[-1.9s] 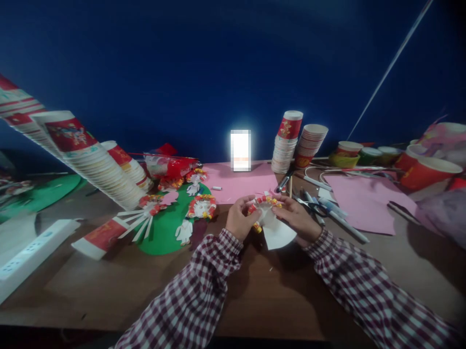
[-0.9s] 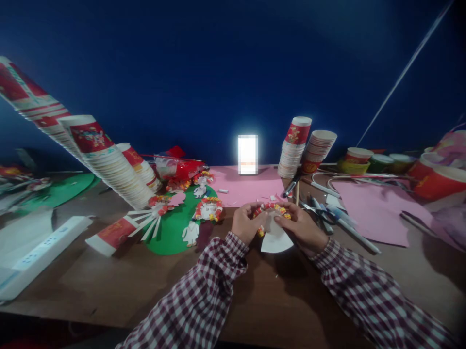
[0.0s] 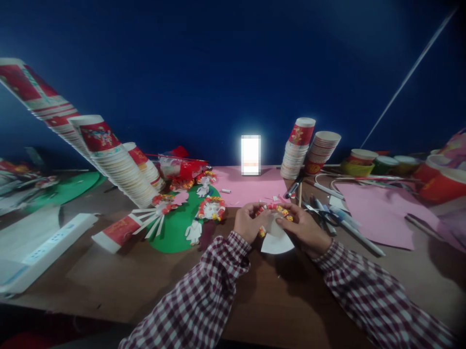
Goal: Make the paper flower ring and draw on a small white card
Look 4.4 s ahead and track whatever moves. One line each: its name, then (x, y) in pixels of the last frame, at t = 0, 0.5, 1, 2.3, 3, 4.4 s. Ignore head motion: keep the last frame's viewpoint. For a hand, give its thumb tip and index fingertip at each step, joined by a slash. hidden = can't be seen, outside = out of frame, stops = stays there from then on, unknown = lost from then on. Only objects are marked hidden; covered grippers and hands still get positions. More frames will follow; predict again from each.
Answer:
red and yellow paper flower ring with white flap: (272, 221) (274, 220) (275, 219) (275, 220) (257, 236) (268, 254)
left hand: (273, 211)/(268, 206) (275, 214)/(269, 205) (276, 217)/(272, 208) (275, 222)/(272, 208) (259, 235)/(263, 218) (258, 283)/(280, 266)
right hand: (275, 218)/(276, 206) (277, 216)/(279, 203) (278, 215)/(279, 202) (277, 216)/(278, 203) (288, 202)/(284, 198) (217, 169)/(219, 167)

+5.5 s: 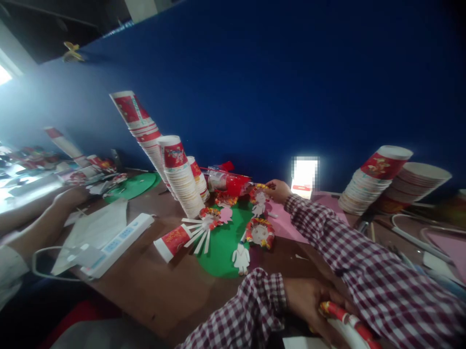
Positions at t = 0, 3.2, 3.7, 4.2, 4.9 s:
red and yellow paper flower ring with white flap: (346, 330) hidden (367, 295) (339, 263) (343, 263)
right hand: (263, 186)/(264, 187) (308, 234)/(299, 212) unknown

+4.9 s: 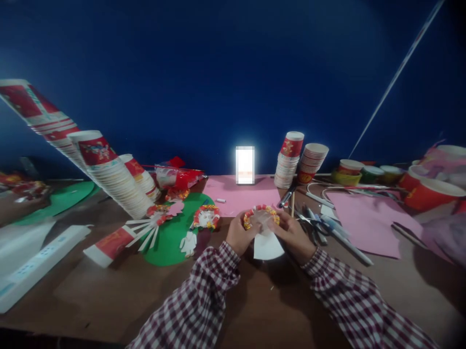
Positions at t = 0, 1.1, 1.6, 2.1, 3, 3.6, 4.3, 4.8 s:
red and yellow paper flower ring with white flap: (262, 224) (265, 226) (269, 227) (266, 225) (255, 221) (257, 220) (253, 219) (242, 209)
black-handled scissors: (315, 222) (315, 222) (315, 222) (315, 222) (308, 223) (320, 221) (322, 225) (312, 235)
thin wooden stick: (293, 205) (293, 205) (293, 205) (293, 205) (288, 225) (266, 234) stops
left hand: (262, 226)/(256, 212) (262, 227)/(259, 211) (263, 231)/(263, 212) (260, 227)/(259, 210) (251, 223)/(247, 208) (252, 221)/(251, 212) (248, 219)/(246, 218) (242, 214)/(237, 209)
right hand: (268, 224)/(267, 213) (267, 226)/(265, 215) (271, 226)/(269, 216) (268, 224)/(268, 215) (297, 226)/(304, 215) (329, 226)/(325, 225) (332, 234)/(327, 230) (312, 244)/(299, 227)

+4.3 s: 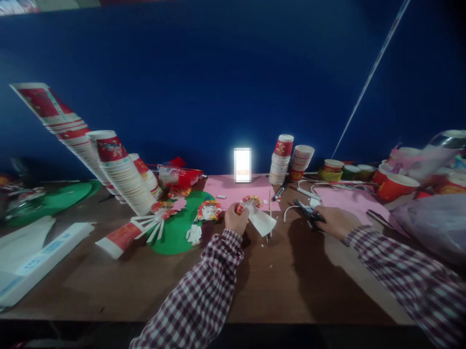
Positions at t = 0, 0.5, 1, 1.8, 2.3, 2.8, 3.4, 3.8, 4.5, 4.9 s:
red and yellow paper flower ring with white flap: (253, 209) (243, 201) stops
black-handled scissors: (311, 212) (303, 218) (274, 222) stops
left hand: (248, 209)/(247, 209) (243, 206)/(238, 202) (241, 204)/(237, 201) (247, 201)/(240, 201) (249, 204)/(241, 200) (247, 206)/(240, 200) (248, 206)/(240, 199) (247, 207)/(240, 199) (248, 207)/(241, 200) (248, 204)/(241, 202)
right hand: (319, 220)/(315, 217) (303, 227)/(292, 215) (275, 230)/(266, 220) (275, 229)/(265, 221) (275, 230)/(266, 220) (275, 230)/(265, 221) (276, 230)/(266, 221) (277, 230)/(267, 221) (275, 230)/(265, 222) (273, 229)/(264, 219)

